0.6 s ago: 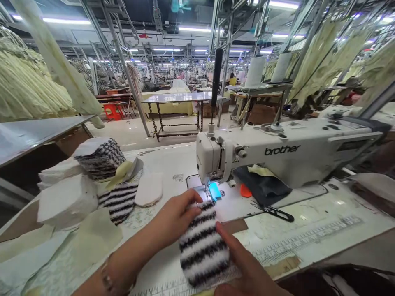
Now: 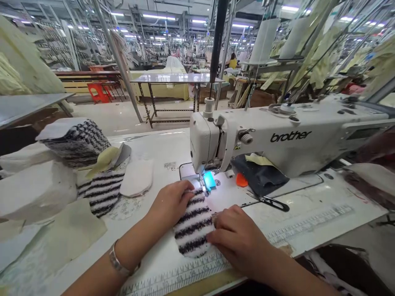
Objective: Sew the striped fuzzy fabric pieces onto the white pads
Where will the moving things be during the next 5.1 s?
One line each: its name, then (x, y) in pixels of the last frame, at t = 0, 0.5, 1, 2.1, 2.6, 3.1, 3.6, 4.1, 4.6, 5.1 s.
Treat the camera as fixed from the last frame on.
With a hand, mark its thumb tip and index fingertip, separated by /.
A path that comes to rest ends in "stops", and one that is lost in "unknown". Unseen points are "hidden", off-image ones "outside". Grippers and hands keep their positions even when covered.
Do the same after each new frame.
striped fuzzy fabric piece: (193, 224) (196, 220) (197, 222) (199, 221) (199, 222) (202, 224) (202, 212) (202, 208) (202, 200) (195, 185)
left hand: (190, 191)/(193, 192) (191, 189)/(192, 192) (192, 190)/(193, 194) (193, 193)/(196, 198) (191, 193)/(195, 197) (198, 194)/(203, 197) (204, 194)/(209, 191) (204, 191)/(208, 191) (209, 202)/(212, 203) (202, 189)/(204, 191)
right hand: (219, 232)/(211, 240) (220, 240)/(218, 243) (221, 240)/(216, 243) (225, 240)/(217, 240) (221, 242)/(218, 245) (222, 243)/(221, 246) (221, 225)/(219, 230) (219, 220)/(215, 224) (217, 222)/(213, 223) (211, 199)/(212, 202)

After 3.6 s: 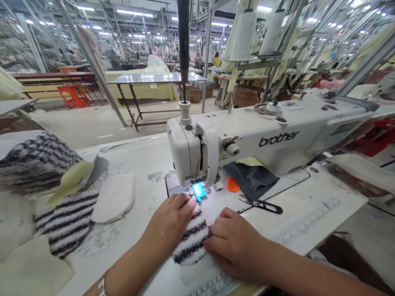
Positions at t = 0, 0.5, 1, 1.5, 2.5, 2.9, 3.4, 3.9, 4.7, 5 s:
striped fuzzy fabric piece: (191, 233) (191, 228) (190, 218) (182, 200) (179, 195) (185, 201) (176, 210) (182, 204) (184, 204) (182, 209)
left hand: (192, 209)/(198, 204) (193, 206)/(197, 203) (198, 221)/(202, 219) (190, 203)/(193, 205) (186, 195)/(183, 200) (183, 193)/(182, 199) (167, 213)/(167, 209) (176, 203)/(180, 206) (190, 207)/(196, 207) (188, 205)/(191, 210)
right hand: (214, 245)/(212, 250) (210, 239)/(207, 243) (209, 242)/(205, 242) (201, 213)/(203, 215) (203, 204)/(200, 205) (205, 202)/(201, 204) (197, 215)/(201, 217) (199, 219)/(201, 220) (199, 211)/(199, 213) (200, 206)/(197, 207)

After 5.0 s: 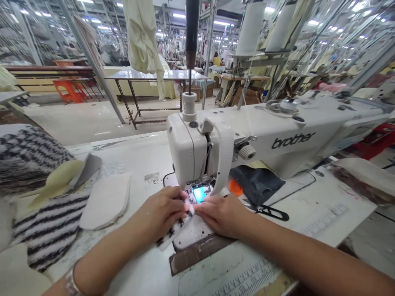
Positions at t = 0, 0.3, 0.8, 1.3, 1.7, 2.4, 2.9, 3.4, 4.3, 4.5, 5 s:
striped fuzzy fabric piece: (182, 215) (186, 219) (187, 222) (191, 223) (192, 225) (183, 215) (183, 215) (184, 211) (188, 212) (186, 208) (179, 195)
left hand: (189, 211)/(192, 216) (191, 211)/(194, 214) (192, 208)/(196, 209) (190, 217)/(197, 206) (189, 213)/(197, 202) (185, 232)/(189, 239) (187, 235)/(197, 237) (192, 226)/(197, 227) (189, 215)/(197, 204) (192, 214)/(198, 207) (194, 216)/(206, 209)
right hand: (202, 212)/(198, 213) (204, 207)/(199, 208) (208, 208)/(201, 210) (206, 216)/(201, 218) (205, 219)/(206, 223) (198, 239)/(205, 242) (202, 237)/(205, 237) (202, 240)/(207, 241) (204, 228)/(207, 231) (203, 222)/(205, 223) (203, 217)/(199, 216)

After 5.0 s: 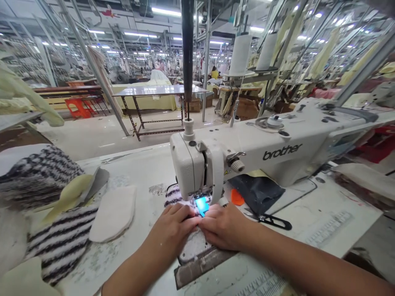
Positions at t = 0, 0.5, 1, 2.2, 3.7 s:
striped fuzzy fabric piece: (182, 206) (179, 201) (176, 197) (173, 220) hidden
left hand: (197, 226)/(208, 219) (194, 221)/(202, 217) (192, 212)/(194, 213) (188, 241)/(189, 245) unknown
right hand: (206, 228)/(202, 227) (205, 221)/(204, 222) (204, 223)/(204, 223) (209, 241)/(198, 235) unknown

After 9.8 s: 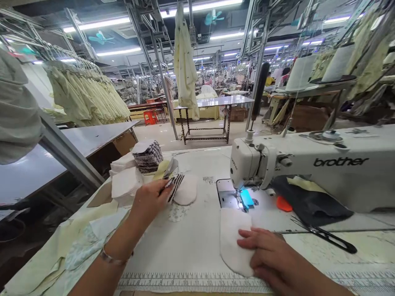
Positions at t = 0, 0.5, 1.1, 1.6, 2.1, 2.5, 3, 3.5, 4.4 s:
striped fuzzy fabric piece: (174, 187) (201, 220) (200, 225) (202, 200) (236, 233) (233, 231) (231, 230) (233, 227) (232, 225)
left hand: (171, 189)/(172, 191) (196, 199)/(196, 197) (193, 204)/(202, 200) (192, 203)/(201, 195) (231, 211)/(235, 209) (224, 204)/(226, 205) stops
right hand: (256, 267)/(256, 272) (259, 264)/(255, 266) (238, 257)/(230, 235) (245, 257)/(240, 224) (259, 256)/(239, 241) (257, 248)/(242, 244) (255, 250)/(243, 246) (253, 251)/(246, 247) (254, 247)/(249, 250)

